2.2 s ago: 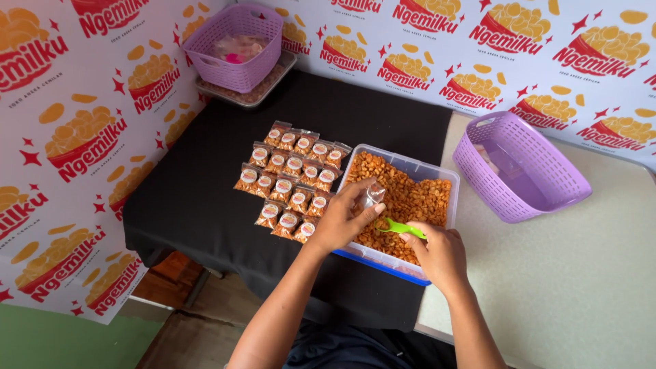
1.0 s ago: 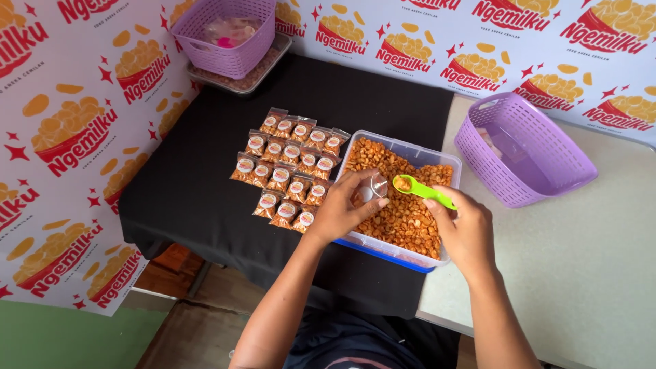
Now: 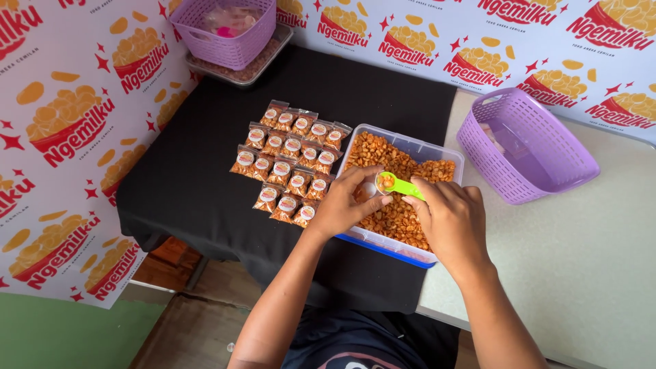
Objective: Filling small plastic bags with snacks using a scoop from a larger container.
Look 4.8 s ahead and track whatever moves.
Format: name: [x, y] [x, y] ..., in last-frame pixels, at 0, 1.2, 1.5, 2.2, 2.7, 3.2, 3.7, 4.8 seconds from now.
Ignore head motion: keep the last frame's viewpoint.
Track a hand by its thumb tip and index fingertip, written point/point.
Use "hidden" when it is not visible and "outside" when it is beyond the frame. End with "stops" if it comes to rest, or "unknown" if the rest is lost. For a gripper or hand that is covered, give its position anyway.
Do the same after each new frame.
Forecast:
green plastic scoop: [400, 186] [393, 200] [397, 207] [388, 203] [386, 203] [387, 203] [402, 199] [394, 216]
small clear plastic bag: [369, 190] [375, 206] [373, 209] [371, 205] [371, 207] [369, 207] [370, 203] [370, 193]
left hand: [388, 202]/[383, 168] [384, 220]/[394, 184] [375, 221]/[391, 187] [380, 220]/[388, 183] [381, 221]/[387, 187] [382, 217]/[386, 187] [383, 214]/[384, 184] [383, 208]/[378, 182]
right hand: [406, 199]/[412, 179] [411, 210]/[405, 192] [412, 213]/[406, 194] [401, 213]/[399, 201] [398, 213]/[398, 197] [397, 214]/[400, 199] [410, 212]/[414, 194] [402, 223]/[401, 217]

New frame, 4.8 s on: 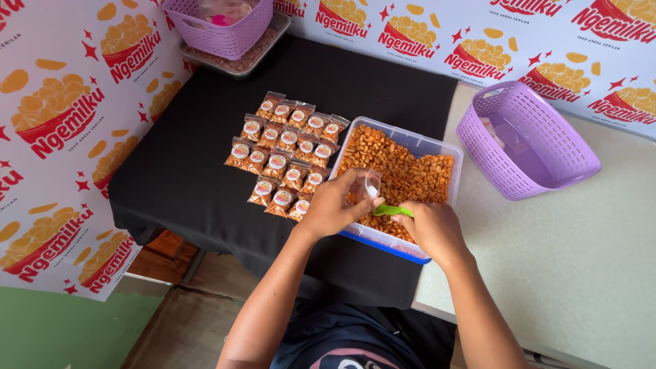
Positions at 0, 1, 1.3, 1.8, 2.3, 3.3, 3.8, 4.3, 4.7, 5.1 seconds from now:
green plastic scoop: [391, 211] [391, 210] [392, 209] [402, 197] [419, 185] [408, 183] [401, 193] [392, 212] stops
left hand: [379, 204]/[374, 177] [381, 203]/[374, 178] [381, 204]/[374, 178] [382, 205]/[374, 178] [384, 208]/[376, 182] [382, 208]/[372, 184] [378, 199]/[362, 181] [373, 197]/[361, 175] [371, 190]/[362, 185] [380, 204]/[358, 184]
right hand: [399, 218]/[398, 212] [397, 217]/[394, 207] [398, 215]/[395, 206] [405, 207]/[406, 195] [426, 198]/[434, 181] [416, 198]/[424, 180] [403, 203]/[409, 188] [398, 220]/[398, 210] stops

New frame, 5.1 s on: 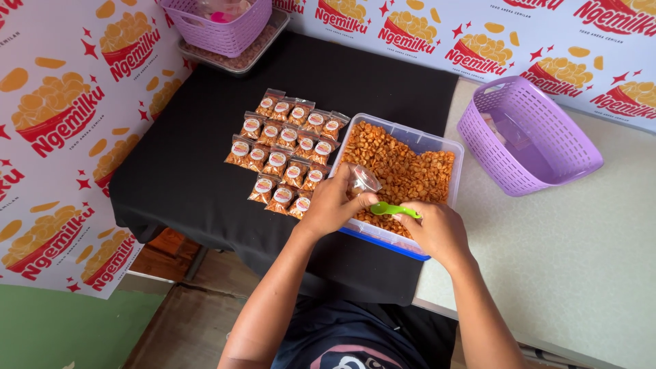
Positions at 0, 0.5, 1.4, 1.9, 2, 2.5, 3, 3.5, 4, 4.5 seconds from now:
green plastic scoop: [393, 209] [392, 216] [391, 209] [391, 204] [392, 205] [391, 204] [395, 198] [409, 182] [402, 182] [392, 182]
right hand: [399, 218]/[397, 209] [400, 220]/[395, 213] [395, 214]/[398, 211] [392, 212]/[393, 207] [390, 213]/[392, 208] [390, 210]/[392, 205] [394, 205]/[397, 202] [413, 194]/[418, 188] [411, 196]/[417, 181] [402, 199]/[410, 181]

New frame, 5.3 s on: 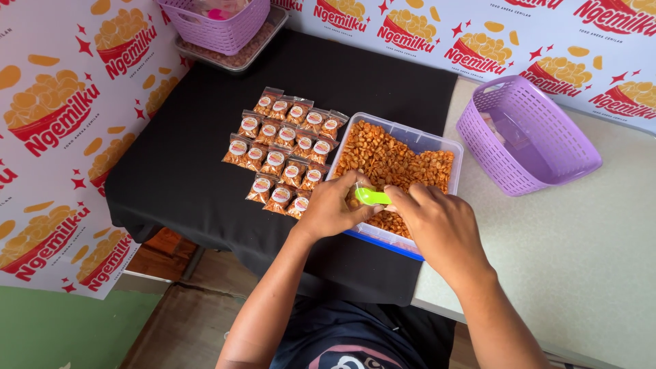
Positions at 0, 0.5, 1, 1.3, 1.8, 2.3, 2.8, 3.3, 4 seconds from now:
green plastic scoop: [376, 197] [377, 196] [385, 191] [415, 192] [409, 205] [397, 204] [400, 199] [403, 181] [376, 184]
small clear plastic bag: [359, 197] [360, 198] [361, 195] [362, 191] [360, 185] [364, 185] [361, 184] [362, 184] [359, 189]
left hand: [377, 213]/[367, 189] [376, 212]/[368, 192] [381, 218]/[366, 190] [378, 207]/[365, 188] [381, 199]/[362, 176] [378, 200]/[362, 179] [377, 200]/[365, 178] [377, 201]/[369, 180] [375, 212]/[363, 176]
right hand: [401, 206]/[389, 194] [415, 202]/[389, 190] [401, 203]/[398, 188] [422, 205]/[429, 193] [419, 213]/[421, 211] [404, 210]/[403, 205] [406, 208]/[405, 199] [415, 191]/[413, 176] [400, 195]/[387, 177]

